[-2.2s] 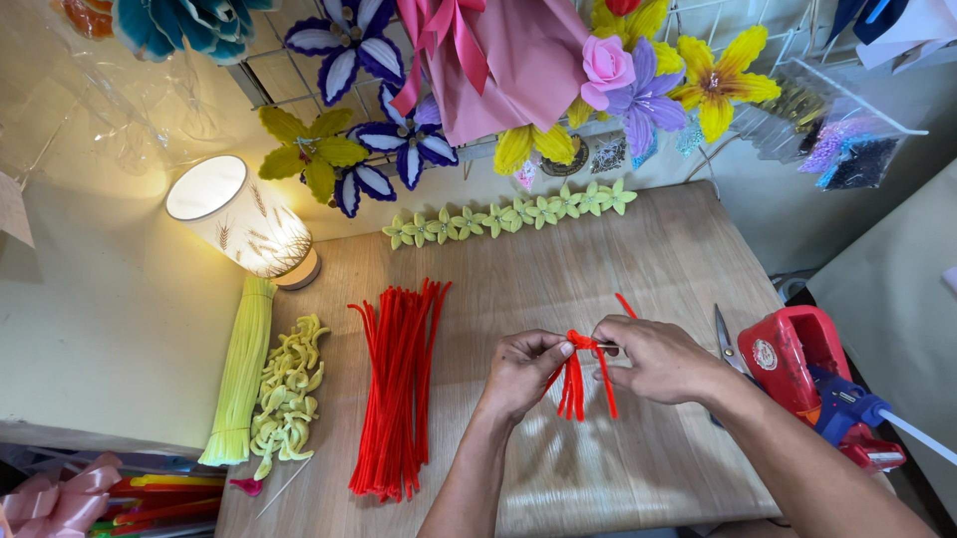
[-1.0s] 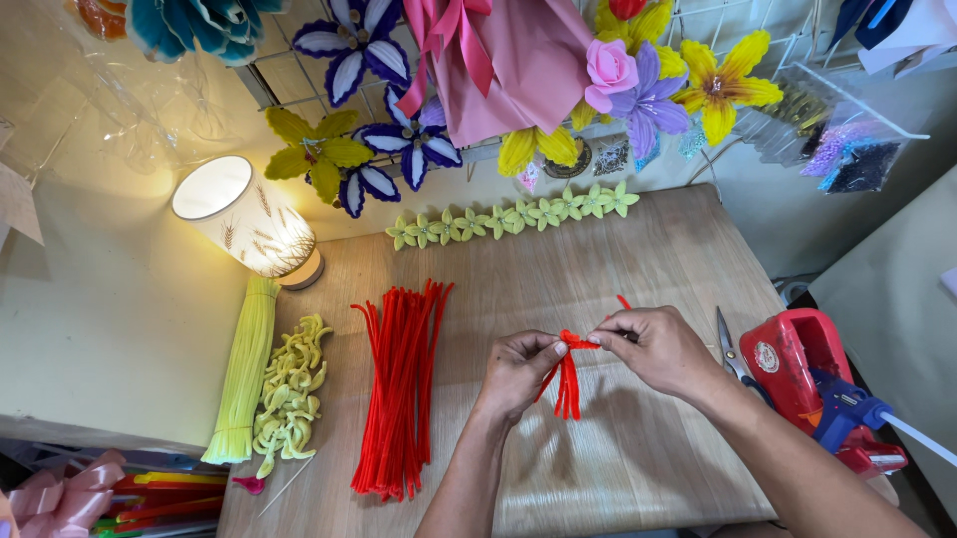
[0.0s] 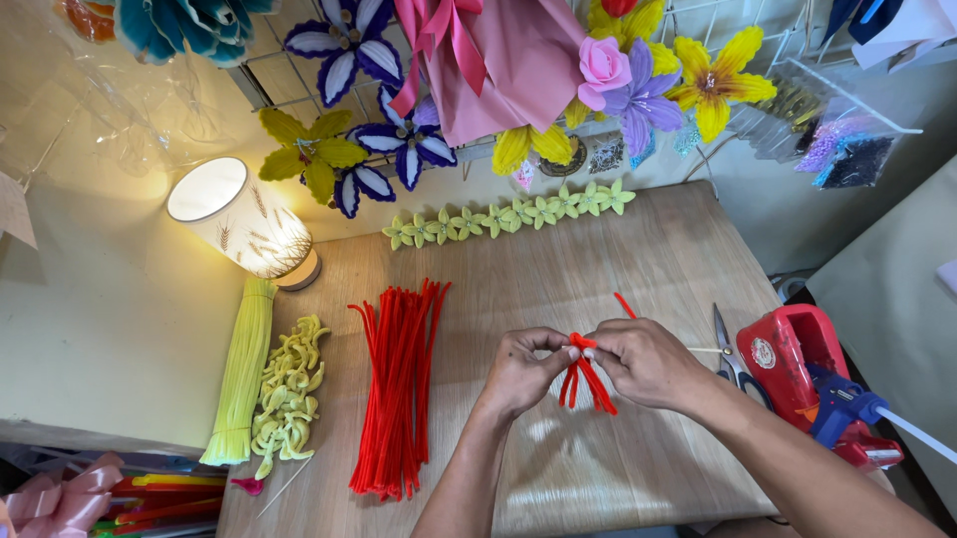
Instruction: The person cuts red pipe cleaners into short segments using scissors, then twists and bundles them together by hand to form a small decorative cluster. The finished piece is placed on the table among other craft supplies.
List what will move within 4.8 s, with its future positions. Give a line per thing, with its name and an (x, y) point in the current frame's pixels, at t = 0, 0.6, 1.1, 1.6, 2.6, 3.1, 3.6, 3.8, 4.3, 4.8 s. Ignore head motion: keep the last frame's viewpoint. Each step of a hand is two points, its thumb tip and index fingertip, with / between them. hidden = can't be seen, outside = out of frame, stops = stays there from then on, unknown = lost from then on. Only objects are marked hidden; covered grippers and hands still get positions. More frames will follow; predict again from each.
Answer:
small cluster of red pipe cleaner segments: (582, 366) (579, 364) (556, 354) (561, 364) (567, 343) (574, 371) (581, 376) (580, 375) (556, 333) (565, 339)
thin wooden skewer: (700, 350) (706, 355) (687, 332) (676, 319) (685, 356) stops
left hand: (580, 354)/(581, 348) (577, 351)/(578, 347) (554, 341)/(555, 336) (560, 354)/(559, 348) (582, 347)/(578, 348) (569, 365)/(566, 364) (578, 373)/(576, 372) (574, 371)/(575, 367) (546, 319)/(544, 317) (556, 332)/(556, 326)
right hand: (591, 352)/(609, 370) (590, 351)/(613, 371) (608, 339)/(593, 327) (680, 327)/(687, 303) (589, 352)/(593, 381) (593, 342)/(568, 310) (577, 342)/(560, 336) (576, 346)/(574, 343) (607, 325)/(608, 325) (605, 358)/(603, 300)

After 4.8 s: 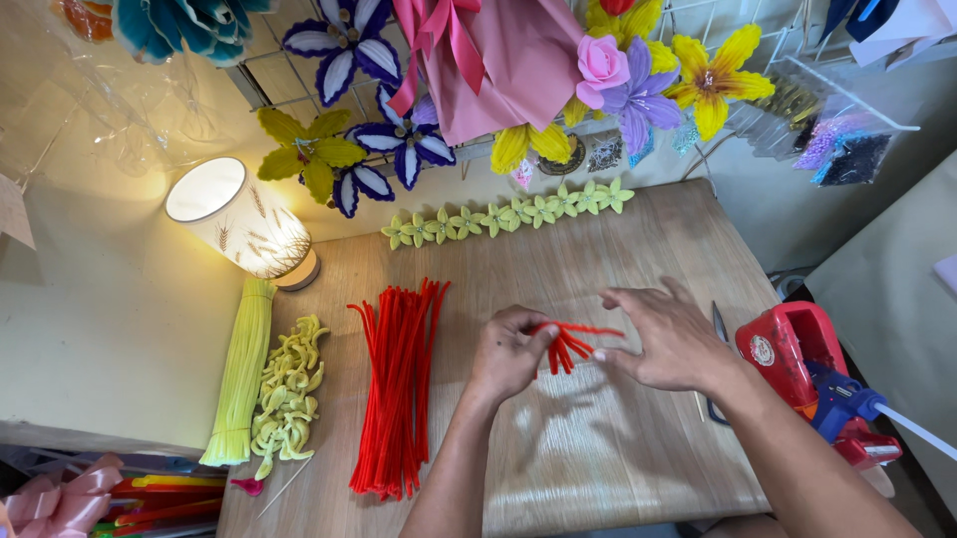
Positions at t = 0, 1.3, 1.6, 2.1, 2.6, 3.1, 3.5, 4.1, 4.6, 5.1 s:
small cluster of red pipe cleaner segments: (564, 338) (546, 305) (546, 312) (551, 310) (559, 353) (571, 348) (564, 355) (558, 356) stops
left hand: (555, 330)/(555, 324) (537, 323)/(538, 324) (524, 333)/(525, 333) (535, 325)/(536, 329) (534, 363)/(536, 365) (562, 346)/(554, 340) (555, 351)/(549, 353) (546, 349)/(542, 349) (531, 354)/(517, 359) (578, 386)/(550, 351)
right hand: (604, 356)/(602, 298) (583, 345)/(590, 354) (603, 330)/(603, 338) (555, 383)/(576, 337) (527, 449)/(523, 450) (568, 354)/(560, 350) (575, 352)/(583, 329) (568, 346)/(565, 345) (565, 369)/(561, 352) (570, 367)/(565, 364)

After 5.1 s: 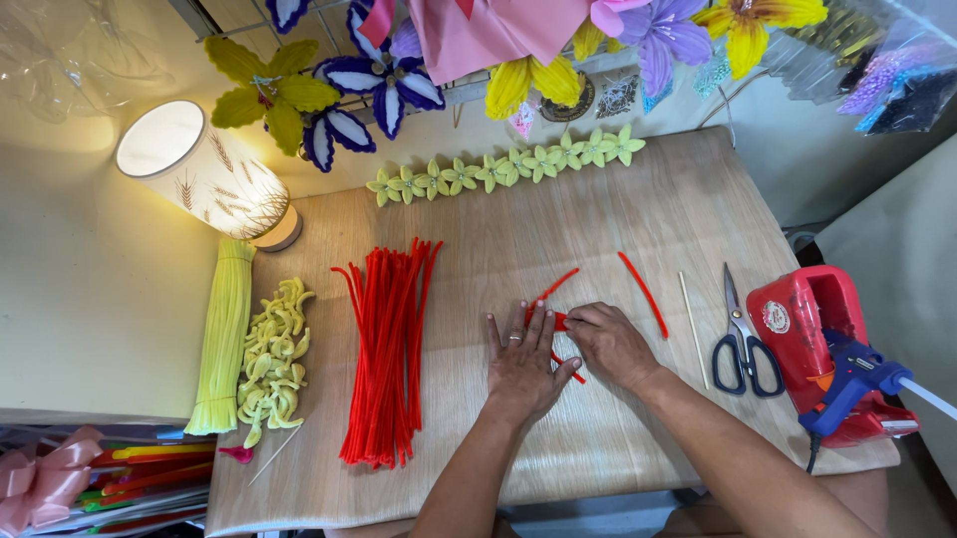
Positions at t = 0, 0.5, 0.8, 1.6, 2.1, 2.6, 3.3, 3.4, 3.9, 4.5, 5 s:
left hand: (581, 357)/(550, 318) (587, 361)/(561, 318) (588, 360)/(562, 317) (595, 361)/(561, 315) (579, 342)/(544, 305) (543, 342)/(539, 336) (591, 356)/(560, 310) (593, 356)/(559, 310) (593, 355)/(560, 308) (592, 355)/(560, 307) (551, 338)/(510, 295)
right hand: (571, 333)/(565, 330) (570, 327)/(568, 326) (557, 309)/(541, 294) (568, 330)/(562, 316) (573, 329)/(569, 329) (570, 328)/(575, 331) (573, 334)/(575, 330) (573, 329)/(579, 327) (583, 313)/(587, 311) (567, 327)/(567, 319) (569, 325)/(572, 328)

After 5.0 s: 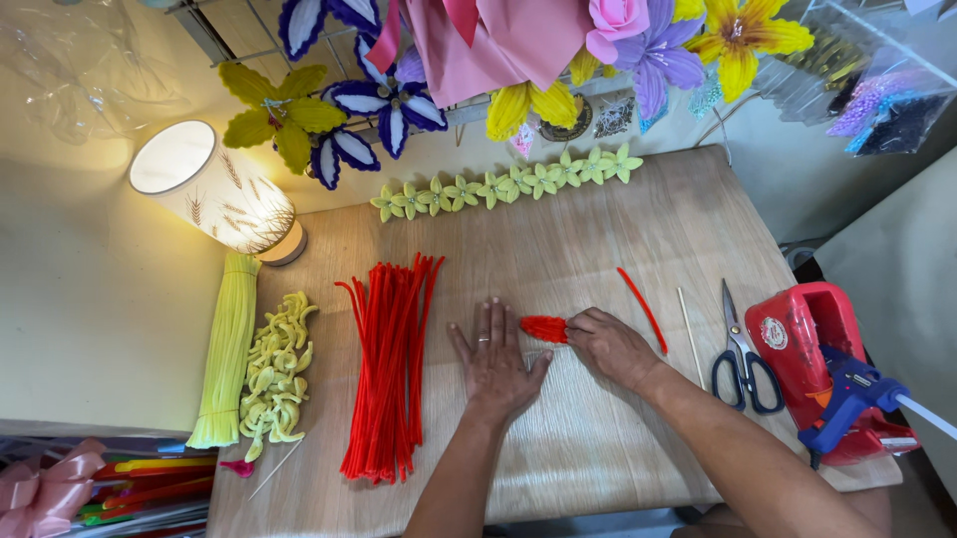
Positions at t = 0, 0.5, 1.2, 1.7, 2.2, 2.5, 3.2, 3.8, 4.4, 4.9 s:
small cluster of red pipe cleaner segments: (547, 329) (564, 329) (548, 326) (560, 327) (556, 332) (550, 358) (583, 315) (592, 316) (590, 313) (618, 333)
left hand: (551, 354)/(511, 310) (598, 375)/(564, 322) (603, 370)/(562, 320) (573, 360)/(551, 314) (569, 339)/(562, 328) (570, 350)/(573, 350) (582, 324)/(588, 318) (581, 326)/(592, 332) (581, 323)/(589, 324) (601, 343)/(600, 355)
right hand: (570, 341)/(572, 344) (573, 352)/(570, 323) (571, 334)/(569, 333) (573, 331)/(577, 330) (577, 336)/(581, 338) (574, 341)/(584, 338) (591, 317)/(594, 316) (606, 306)/(613, 312) (608, 309)/(613, 320) (617, 316)/(617, 319)

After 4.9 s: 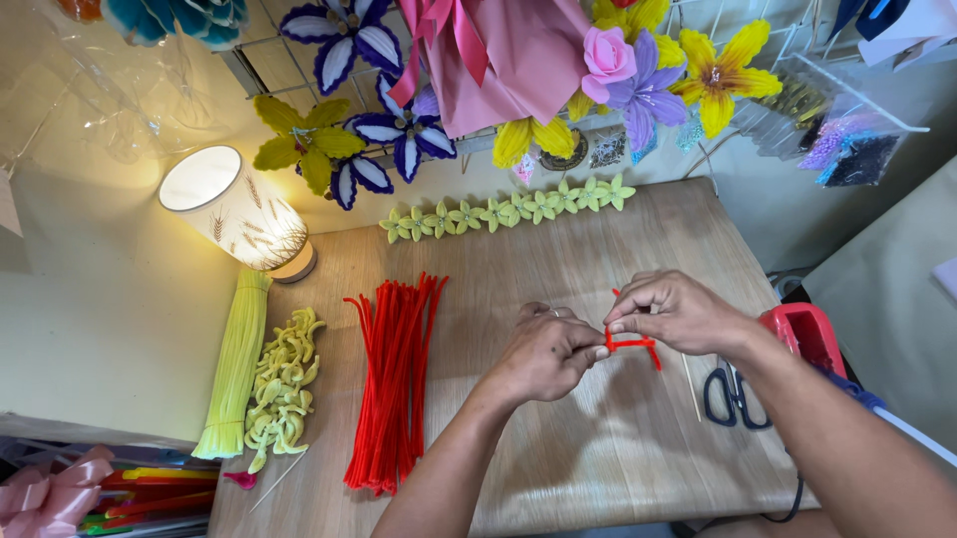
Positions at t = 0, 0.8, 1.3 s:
small cluster of red pipe cleaner segments: (613, 344) (605, 343) (582, 296)
left hand: (597, 353)/(596, 364) (591, 347)/(595, 350) (574, 311)/(576, 307)
right hand: (612, 329)/(612, 331) (602, 330)/(600, 336) (590, 297)/(595, 307)

